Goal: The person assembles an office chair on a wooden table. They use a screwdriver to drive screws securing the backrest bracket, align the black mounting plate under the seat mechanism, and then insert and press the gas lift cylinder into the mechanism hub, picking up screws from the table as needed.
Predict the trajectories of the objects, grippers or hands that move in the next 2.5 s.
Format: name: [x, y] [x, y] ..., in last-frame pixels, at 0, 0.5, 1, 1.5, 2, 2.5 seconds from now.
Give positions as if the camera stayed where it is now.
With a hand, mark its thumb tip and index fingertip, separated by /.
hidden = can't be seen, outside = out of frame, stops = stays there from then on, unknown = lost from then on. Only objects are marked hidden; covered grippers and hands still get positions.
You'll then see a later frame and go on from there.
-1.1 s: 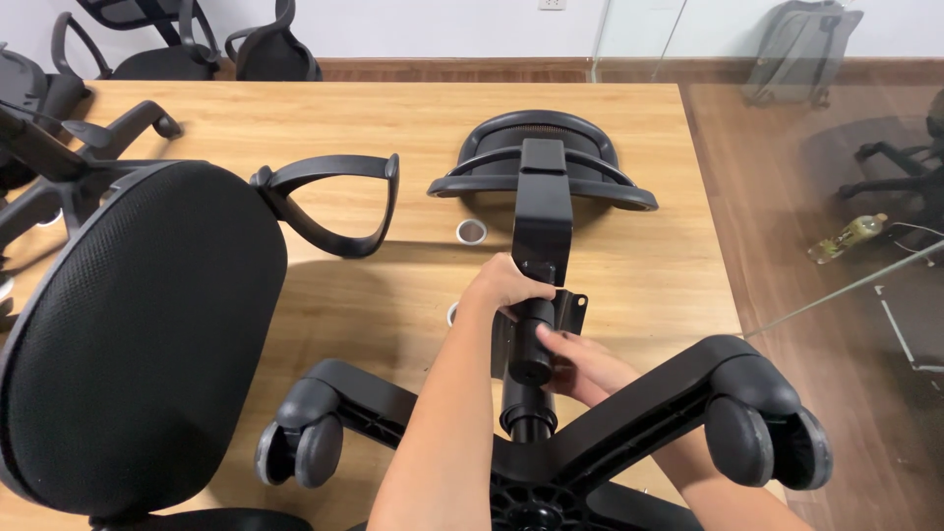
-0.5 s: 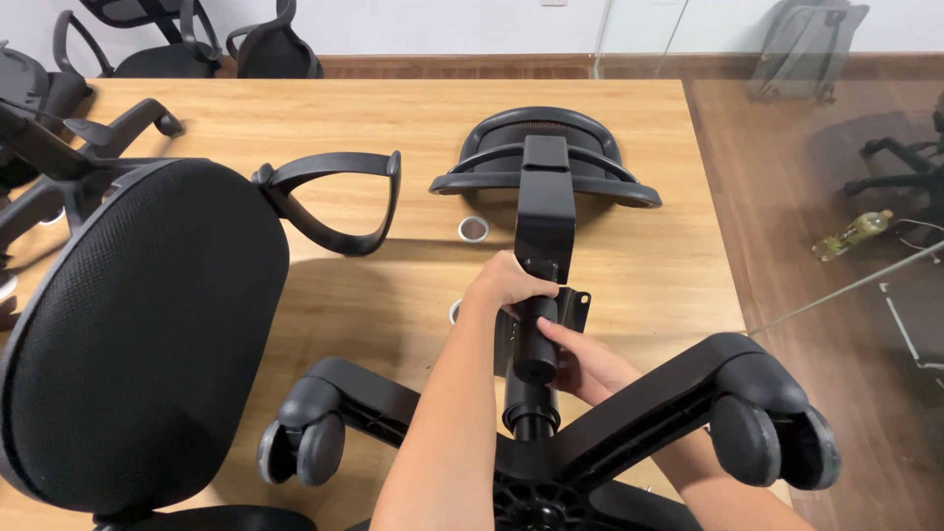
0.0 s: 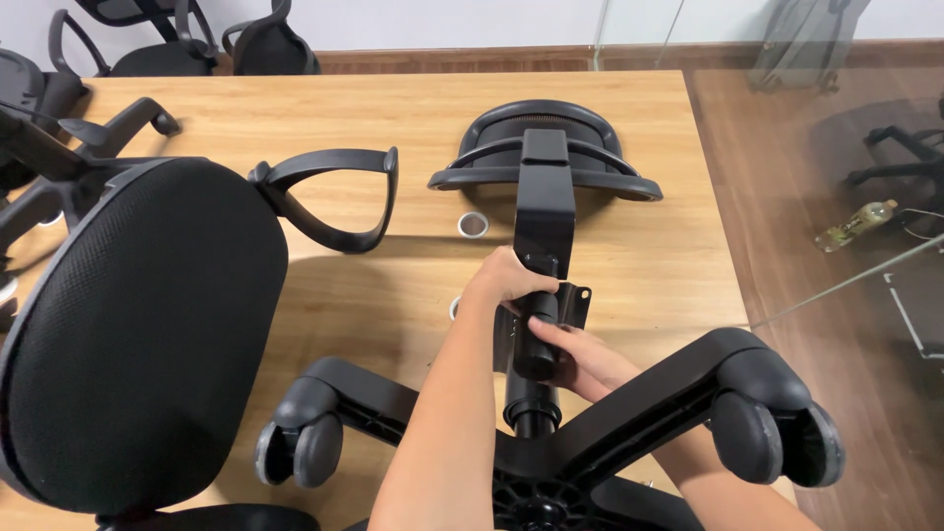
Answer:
left hand: [554, 290]/[541, 277] [553, 289]/[541, 281] [551, 288]/[529, 259] [552, 297]/[510, 273] [546, 293]/[523, 300] [550, 289]/[529, 300]
right hand: [542, 319]/[528, 334] [546, 322]/[534, 331] [553, 323]/[534, 330] [544, 327]/[539, 326] [564, 335]/[544, 326] [558, 328]/[540, 339]

